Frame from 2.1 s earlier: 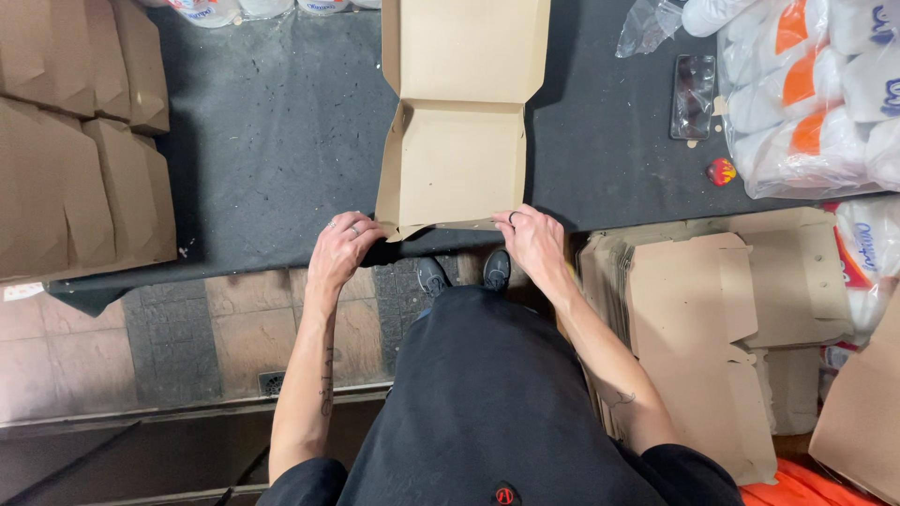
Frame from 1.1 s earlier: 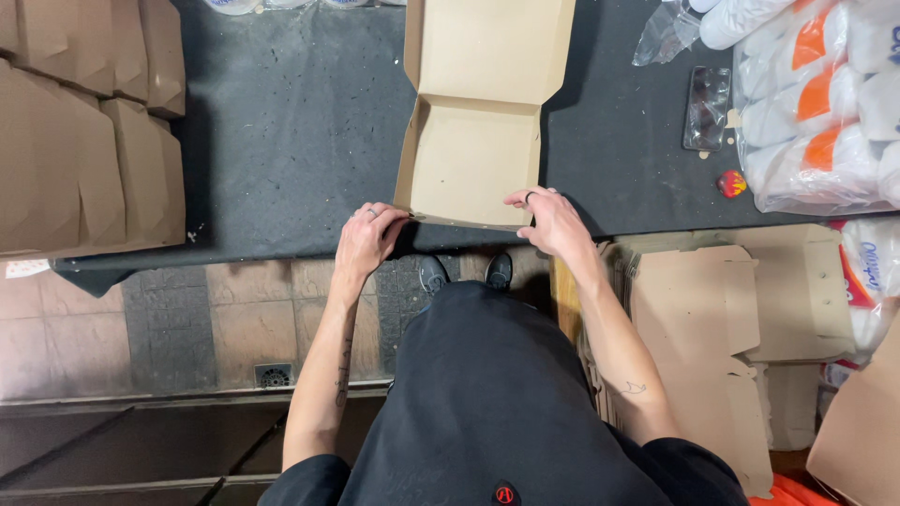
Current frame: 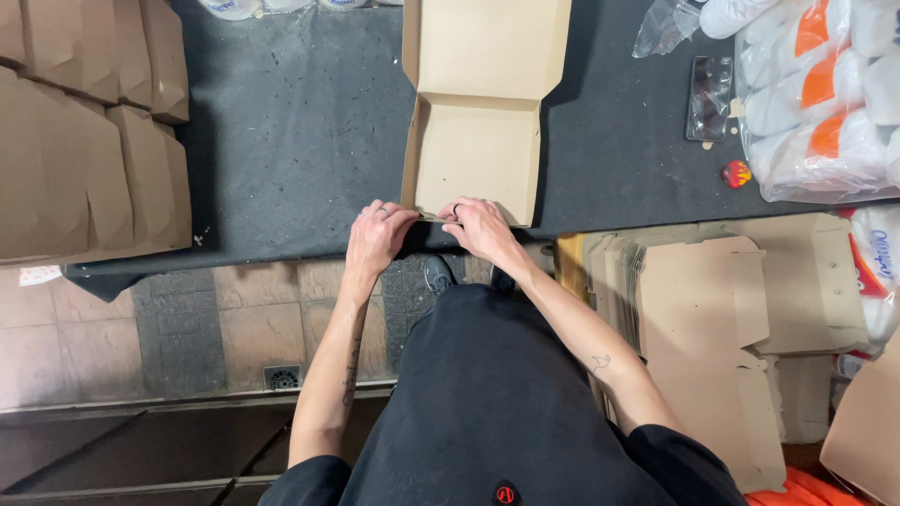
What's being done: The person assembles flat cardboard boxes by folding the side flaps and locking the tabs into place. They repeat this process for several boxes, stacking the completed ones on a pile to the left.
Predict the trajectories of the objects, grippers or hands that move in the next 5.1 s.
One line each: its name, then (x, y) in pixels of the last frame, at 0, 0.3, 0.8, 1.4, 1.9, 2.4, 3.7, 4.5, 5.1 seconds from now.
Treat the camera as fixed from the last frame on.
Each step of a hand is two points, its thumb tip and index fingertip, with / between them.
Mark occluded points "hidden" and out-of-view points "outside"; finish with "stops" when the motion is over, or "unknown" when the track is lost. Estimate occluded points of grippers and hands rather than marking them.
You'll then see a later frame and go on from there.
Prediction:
brown cardboard box: (478, 104) (479, 104) (481, 101) (474, 160) (475, 161) (476, 164) outside hidden hidden
brown cardboard box: (706, 356) (706, 356) (706, 356) (706, 356) (706, 356) (706, 356) (706, 356) (706, 356) (811, 370)
left hand: (413, 219)/(414, 218) (427, 216)/(427, 215) (420, 224)/(428, 217) (377, 194)/(401, 195) (414, 193)/(408, 192) (425, 196)/(409, 200) outside (114, 207)/(119, 233) (501, 228)/(496, 228)
right hand: (444, 228)/(442, 219) (447, 231)/(444, 211) (524, 91)/(545, 68) (581, 181)/(537, 195) (531, 208)/(542, 200) (519, 213)/(537, 198) (454, 257)/(455, 228) (507, 273)/(506, 268) (647, 301)/(658, 302)

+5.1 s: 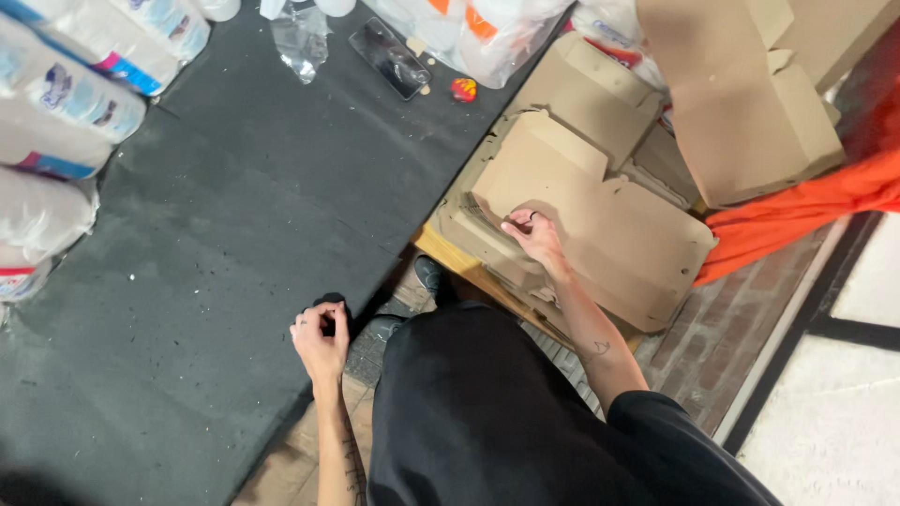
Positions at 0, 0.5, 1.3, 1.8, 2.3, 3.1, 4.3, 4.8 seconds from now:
brown cardboard box: (591, 218) (612, 214) (606, 212) (617, 210) (645, 204) (638, 186) (672, 148) (695, 177)
left hand: (342, 306)/(337, 310) (343, 302)/(337, 306) (341, 303)/(335, 307) (355, 293)/(351, 295) (503, 209)/(493, 212) (471, 210)/(469, 207) (482, 214)/(476, 209) (514, 228)/(510, 219)
right hand: (500, 226)/(509, 217) (488, 221)/(495, 212) (497, 196)/(492, 194) (526, 209)/(522, 204) (525, 215)/(526, 212) (485, 223)/(501, 206) (523, 217)/(523, 213) (601, 217)/(613, 213)

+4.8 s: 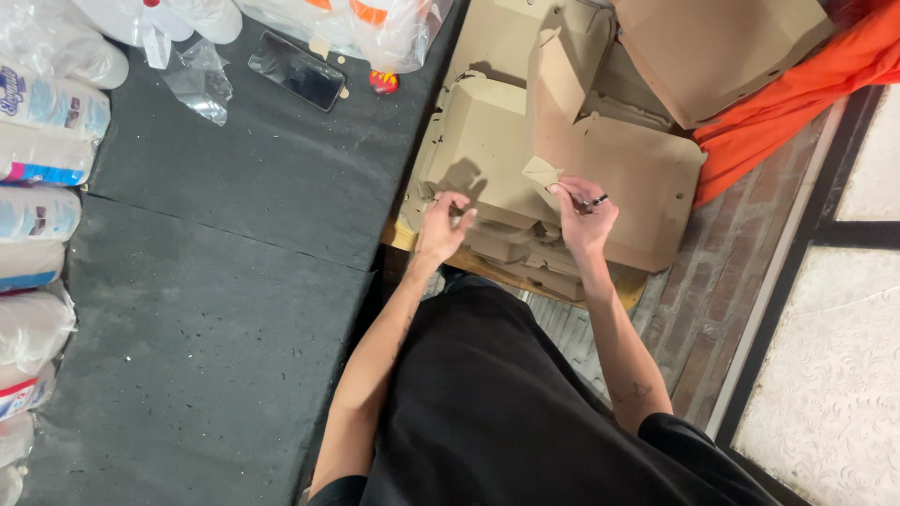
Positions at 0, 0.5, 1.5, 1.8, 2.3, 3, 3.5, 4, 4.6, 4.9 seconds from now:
brown cardboard box: (598, 162) (495, 164) (238, 281) (202, 311) (195, 317) (189, 309) (191, 290) (182, 312) (179, 313) (197, 299)
left hand: (475, 213)/(469, 204) (532, 253)/(523, 213) (306, 370)/(307, 364) (269, 413)/(260, 416) (269, 335)/(271, 337) (274, 319)/(247, 327) (290, 401)/(267, 392) (260, 431)/(255, 427) (265, 403)/(259, 414) (307, 383)/(307, 393)
right hand: (554, 186)/(565, 179) (495, 246)/(503, 286) (301, 405)/(304, 414) (322, 285)/(295, 283) (280, 297)/(278, 291) (276, 297)/(265, 306) (284, 294)/(278, 307) (254, 374)/(268, 355) (258, 384)/(258, 388) (304, 349)/(312, 319)

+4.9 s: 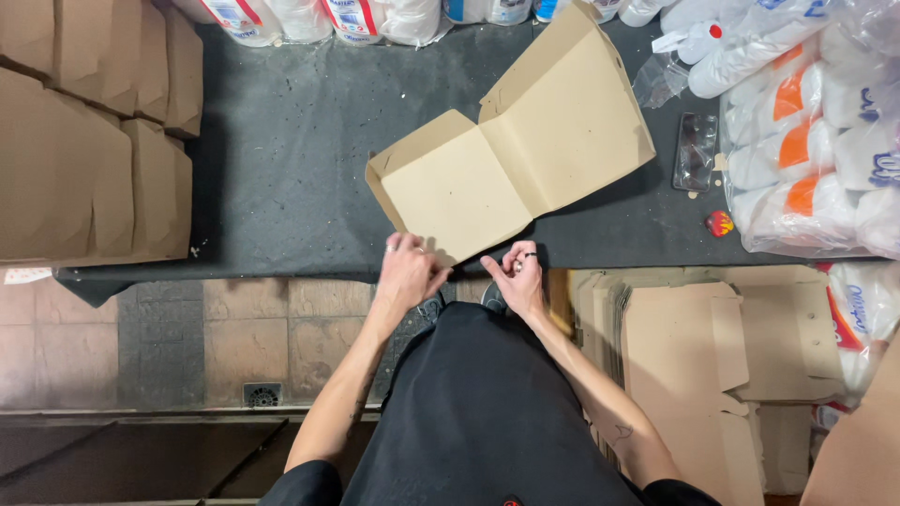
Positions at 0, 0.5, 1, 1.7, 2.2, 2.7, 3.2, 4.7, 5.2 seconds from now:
brown cardboard box: (499, 157) (473, 173) (463, 161) (448, 156) (463, 169) (479, 161) (481, 162) (470, 129) (484, 129)
left hand: (448, 271)/(435, 272) (436, 273)/(462, 264) (481, 243)/(470, 235) (492, 231)/(485, 229) (433, 246)/(440, 230) (447, 237)/(442, 239) (455, 233)/(453, 236) (465, 269)/(481, 256) (499, 244)/(499, 243)
right hand: (485, 259)/(509, 256) (574, 239)/(562, 210) (511, 290)/(516, 255) (546, 238)/(550, 224) (585, 220)/(580, 213) (485, 239)/(484, 233) (497, 230)/(501, 226) (479, 275)/(488, 242) (526, 249)/(523, 244)

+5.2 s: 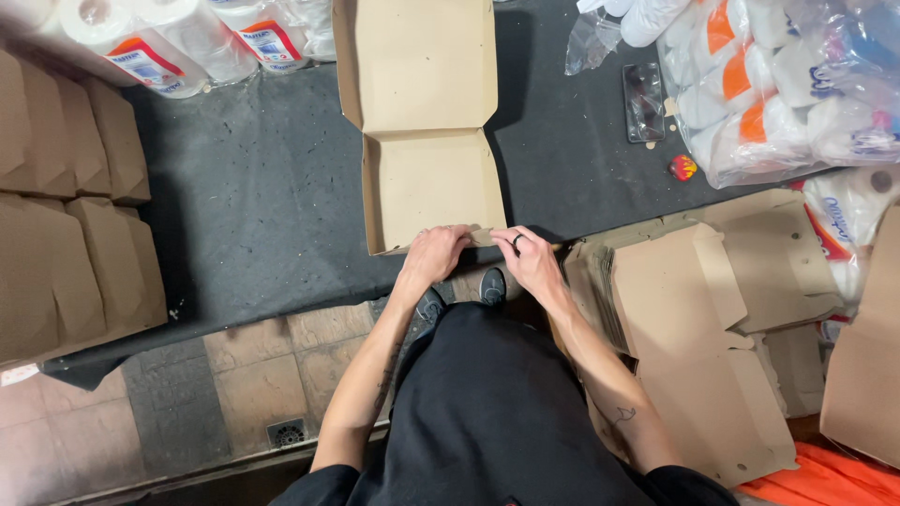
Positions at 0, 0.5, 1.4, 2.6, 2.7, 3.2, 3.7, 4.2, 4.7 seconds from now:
brown cardboard box: (425, 132) (420, 133) (420, 132) (423, 131) (424, 133) (423, 135) (425, 137) (423, 139) (425, 199)
left hand: (467, 241)/(468, 240) (406, 263)/(412, 247) (373, 252)/(376, 248) (378, 257)/(377, 253) (376, 257)/(377, 254) (381, 263)/(382, 260) (376, 246)/(365, 227) (381, 259)/(371, 238) (359, 250)/(368, 246)
right hand: (494, 240)/(489, 237) (469, 244)/(470, 238) (456, 248)/(457, 240) (471, 257)/(468, 236) (483, 254)/(483, 244) (481, 255)/(483, 250) (485, 230)/(505, 205) (477, 135)/(484, 117) (518, 186)/(506, 184)

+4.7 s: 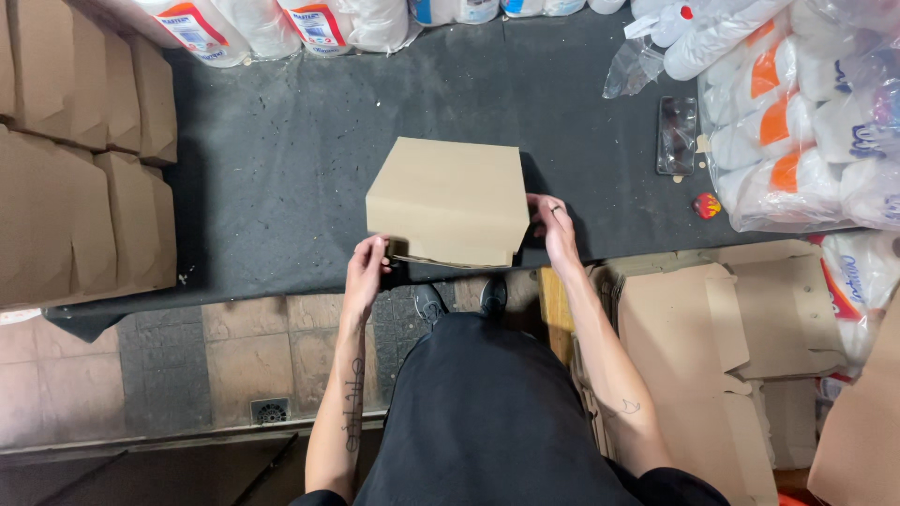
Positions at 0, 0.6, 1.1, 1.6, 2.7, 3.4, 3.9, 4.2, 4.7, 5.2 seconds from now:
brown cardboard box: (450, 200) (456, 205) (379, 205) outside hidden hidden hidden hidden hidden hidden
flat cardboard box blank: (689, 382) (689, 382) (689, 382) (689, 382) (689, 382) (752, 390) (767, 391) (771, 390) (768, 390) (790, 392)
left hand: (377, 241)/(386, 238) (414, 244)/(398, 241) (377, 286)/(349, 266) outside outside (491, 250)/(487, 248) (491, 251)/(486, 251) (491, 251)/(485, 250) (494, 247)/(489, 246) (655, 312)/(626, 305)
right hand: (545, 200)/(532, 196) (498, 253)/(513, 237) (428, 294)/(437, 259) (433, 297)/(430, 285) (490, 297)/(489, 285) (629, 326)/(639, 323) (625, 302)/(636, 298) (634, 294)/(637, 291) (663, 316)/(656, 312) (661, 320)/(657, 316)

